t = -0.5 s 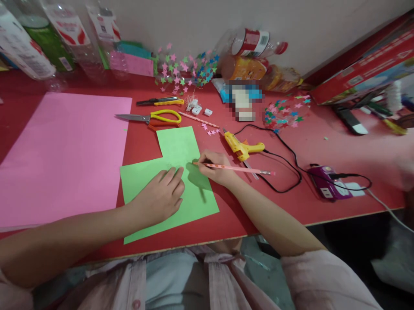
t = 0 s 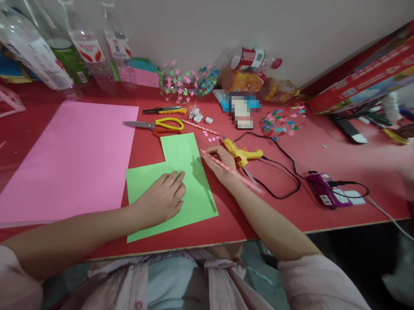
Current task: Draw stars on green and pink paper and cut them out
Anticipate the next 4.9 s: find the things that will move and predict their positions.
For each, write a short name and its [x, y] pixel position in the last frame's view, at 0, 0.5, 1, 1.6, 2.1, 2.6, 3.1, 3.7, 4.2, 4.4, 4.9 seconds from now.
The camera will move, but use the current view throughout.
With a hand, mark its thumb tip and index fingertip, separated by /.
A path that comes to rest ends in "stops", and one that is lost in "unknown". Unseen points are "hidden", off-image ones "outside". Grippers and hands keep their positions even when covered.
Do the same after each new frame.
pink patterned pencil: [230, 171] [217, 169] [221, 164] [188, 160] [180, 157] [182, 185] [185, 229] [173, 135] [169, 123] stops
green paper sheet with a corner cut out: [175, 187] [175, 187] [175, 187] [175, 187] [175, 187] [177, 202] [176, 221] [177, 215] [187, 199] [188, 194] [184, 195]
scissors with yellow and red handles: [155, 127] [155, 127] [155, 127] [155, 127] [155, 124] [170, 119] [173, 122] [219, 115] [201, 124] [192, 126] [160, 143]
left hand: [182, 200]/[181, 186] [182, 198]/[183, 184] [168, 199]/[173, 179] [174, 198]/[178, 180] [167, 192]/[171, 174] [139, 171]/[128, 151] [166, 221]/[176, 194] [157, 135]/[158, 138] [199, 202]/[199, 174] [184, 181]/[183, 159] [126, 172]/[125, 166]
right hand: [204, 156]/[204, 156] [202, 158]/[200, 146] [211, 149]/[206, 140] [207, 159]/[207, 154] [167, 124]/[166, 124] [183, 136]/[180, 128] [182, 137]/[182, 129] [218, 133]/[219, 128] [204, 139]/[204, 133] [197, 144]/[196, 138] [173, 158]/[170, 152]

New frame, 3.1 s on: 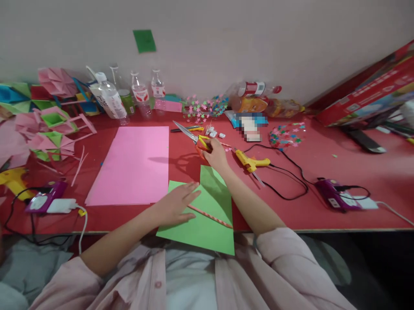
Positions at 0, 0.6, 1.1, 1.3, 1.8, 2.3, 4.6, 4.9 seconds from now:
pink patterned pencil: [209, 216] [196, 149] [194, 141] stops
green paper sheet with a corner cut out: [201, 213] [200, 211] [209, 197] [210, 191] stops
scissors with yellow and red handles: [197, 140] [231, 135] [218, 141] [211, 143] [190, 155] [188, 159] [224, 155] [219, 157]
pink paper sheet: [134, 164] [134, 164] [134, 164] [134, 164] [134, 164] [134, 164] [158, 78] [164, 96]
left hand: [193, 213]/[200, 193] [184, 150]/[184, 152] [217, 202]/[216, 180] [205, 184]/[204, 167] [163, 176]/[161, 172] [169, 174]/[166, 167] [155, 144]/[148, 156] [156, 148]/[149, 160]
right hand: [203, 150]/[202, 145] [230, 148]/[231, 144] [220, 152]/[219, 147] [215, 156]/[213, 151] [198, 166]/[194, 162] [196, 169]/[193, 164] [216, 163]/[224, 165] [212, 166]/[221, 170]

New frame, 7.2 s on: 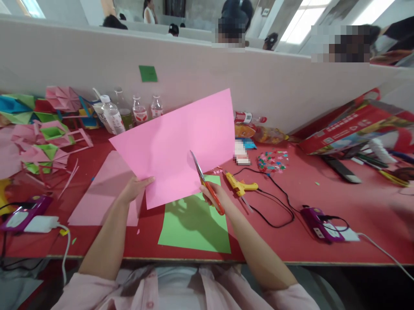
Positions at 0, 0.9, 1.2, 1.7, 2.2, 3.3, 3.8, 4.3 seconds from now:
scissors with yellow and red handles: [204, 181] [205, 178] [207, 175] [207, 169] [200, 167] [218, 163] [251, 164] [251, 165]
pink paper sheet: [179, 148] [177, 156] [178, 162] [179, 166] [176, 175] [181, 168] [210, 150] [211, 149]
left hand: [156, 177]/[155, 175] [159, 183]/[158, 179] [160, 185]/[160, 180] [159, 188]/[160, 184] [152, 197]/[149, 196] [157, 173]/[162, 178] [190, 175]/[191, 173] unknown
right hand: [197, 185]/[204, 192] [196, 178]/[203, 190] [198, 173]/[203, 186] [198, 167]/[203, 181] [191, 168]/[194, 179] [202, 175]/[209, 171] [226, 170]/[230, 163] [226, 170]/[229, 162]

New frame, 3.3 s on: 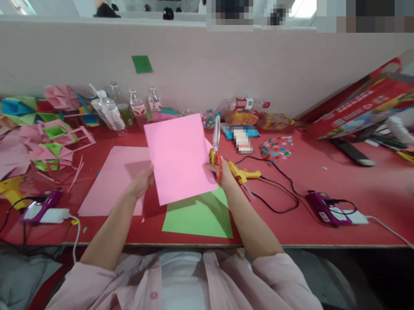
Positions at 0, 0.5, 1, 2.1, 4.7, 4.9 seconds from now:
green paper sheet with a corner cut out: [199, 210] [199, 210] [199, 210] [199, 210] [199, 210] [198, 201]
scissors with yellow and red handles: [215, 150] [247, 149] [247, 149] [235, 150] [175, 146] [175, 146]
pink paper sheet: [182, 158] [209, 139] [210, 138] [199, 146] hidden [167, 160]
pink paper half sheet: hidden [180, 147] hidden [123, 179] [119, 183] [119, 183]
left hand: [158, 164]/[164, 170] [190, 165]/[192, 163] unknown
right hand: [203, 165]/[209, 160] [226, 158]/[230, 151] [227, 157]/[230, 150] [217, 161]/[223, 156] [201, 186]/[201, 182] [194, 186]/[194, 183]

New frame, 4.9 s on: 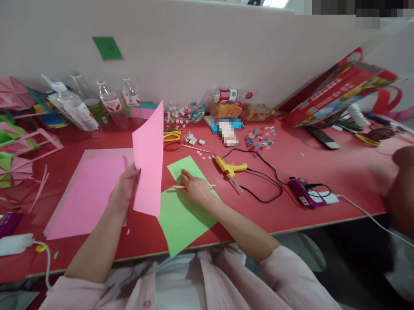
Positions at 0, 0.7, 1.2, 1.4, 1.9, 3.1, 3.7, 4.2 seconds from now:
pink patterned pencil: [194, 187] [210, 156] [204, 164] [206, 163] [206, 157] [196, 166] stops
green paper sheet with a corner cut out: [186, 205] [166, 198] stops
pink paper sheet: [149, 161] [174, 173] [191, 193] [191, 191] [199, 200] [200, 196] stops
left hand: [143, 170]/[145, 161] [156, 177]/[156, 168] [160, 178]/[153, 161] [163, 181]/[156, 162] [172, 187]/[172, 176] [186, 192]/[181, 179] stops
right hand: [183, 185]/[182, 181] [201, 152]/[198, 158] [202, 169]/[200, 165] [204, 170]/[201, 166] [212, 146]/[199, 151] [176, 167]/[179, 167] stops

